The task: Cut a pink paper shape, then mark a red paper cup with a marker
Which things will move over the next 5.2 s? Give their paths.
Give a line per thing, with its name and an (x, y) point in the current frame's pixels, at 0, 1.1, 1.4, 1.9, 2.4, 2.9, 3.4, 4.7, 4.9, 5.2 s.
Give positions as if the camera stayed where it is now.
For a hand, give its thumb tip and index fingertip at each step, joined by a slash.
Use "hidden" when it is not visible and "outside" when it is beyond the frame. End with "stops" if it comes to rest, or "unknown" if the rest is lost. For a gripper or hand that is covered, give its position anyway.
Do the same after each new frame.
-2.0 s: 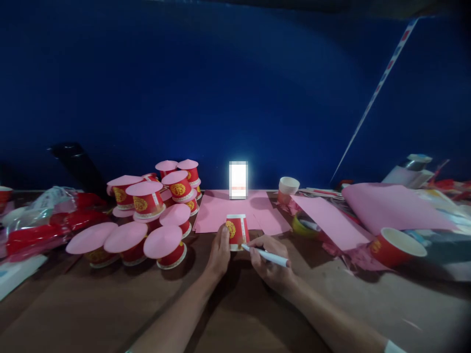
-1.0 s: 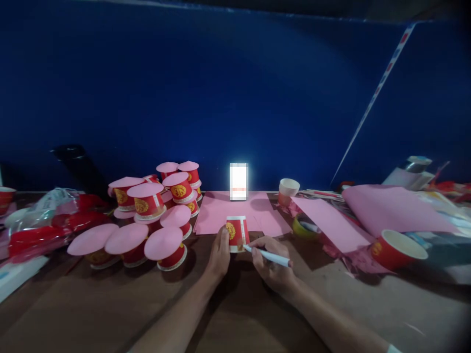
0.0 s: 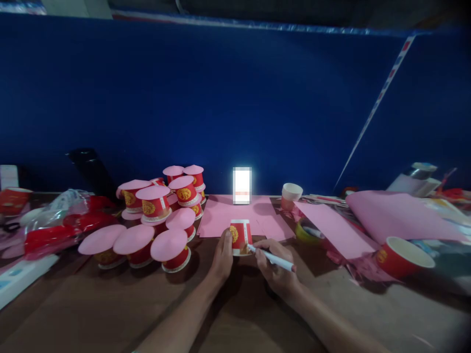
white marker pen: (272, 258) (271, 260) (269, 260) (276, 248) (274, 247) (271, 255) stops

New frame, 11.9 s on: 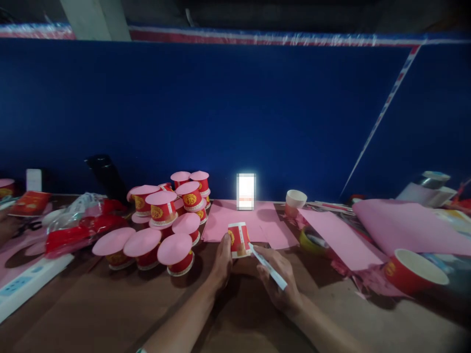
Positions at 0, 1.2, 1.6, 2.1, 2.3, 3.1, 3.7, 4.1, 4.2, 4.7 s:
white marker pen: (269, 269) (272, 253) (262, 256) (257, 257) stops
small red paper cup with white inside: (294, 204) (294, 204) (294, 204) (294, 204) (294, 204) (282, 199) stops
right hand: (261, 266)/(255, 252) (266, 251)/(262, 235) (258, 251)/(256, 246) (263, 248)/(259, 229) (277, 222)/(275, 214) (280, 200)/(280, 193) (296, 189)/(294, 189) (299, 186)/(298, 181) (302, 191)/(302, 191) (290, 205)/(292, 201)

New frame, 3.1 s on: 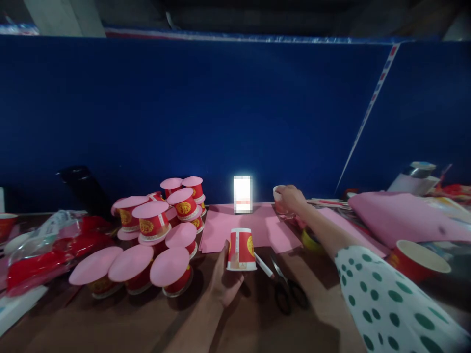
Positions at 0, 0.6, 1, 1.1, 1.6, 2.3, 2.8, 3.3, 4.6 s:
left hand: (231, 242)/(242, 236) (231, 241)/(244, 236) (233, 241)/(246, 236) (232, 241)/(246, 237) (232, 242)/(245, 239) (235, 243)/(246, 239) (234, 243)/(246, 239) (235, 242)/(247, 245) (235, 243)/(248, 244)
right hand: (279, 200)/(278, 193) (294, 188)/(292, 188) (297, 185)/(295, 180) (299, 190)/(299, 189) (289, 205)/(290, 201) (297, 198)/(296, 199) (288, 205)/(288, 204) (284, 217)/(287, 216) (287, 214)/(288, 213)

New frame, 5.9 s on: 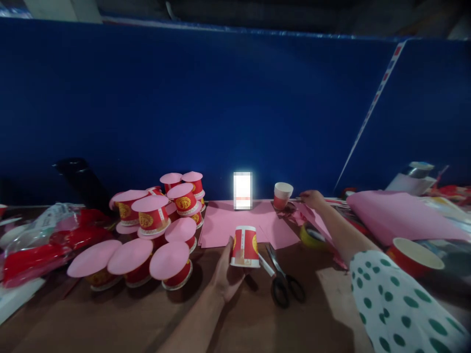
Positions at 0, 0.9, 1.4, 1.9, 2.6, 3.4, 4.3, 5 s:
red paper cup with white seam and gold emblem: (245, 246) (232, 238) (237, 240) (236, 239) (240, 241) stops
white marker pen: (266, 266) (256, 254) (280, 238) (276, 264) stops
left hand: (236, 238)/(249, 240) (223, 235)/(239, 233) (225, 236)/(241, 233) (222, 234)/(236, 233) (232, 236)/(243, 237) (230, 235)/(246, 240) stops
right hand: (298, 194)/(299, 193) (249, 257)/(246, 237) (277, 240)/(276, 233) (272, 262)/(263, 254) (262, 260)/(257, 252) (264, 257)/(259, 252) (263, 259)/(258, 254) (264, 256)/(259, 260)

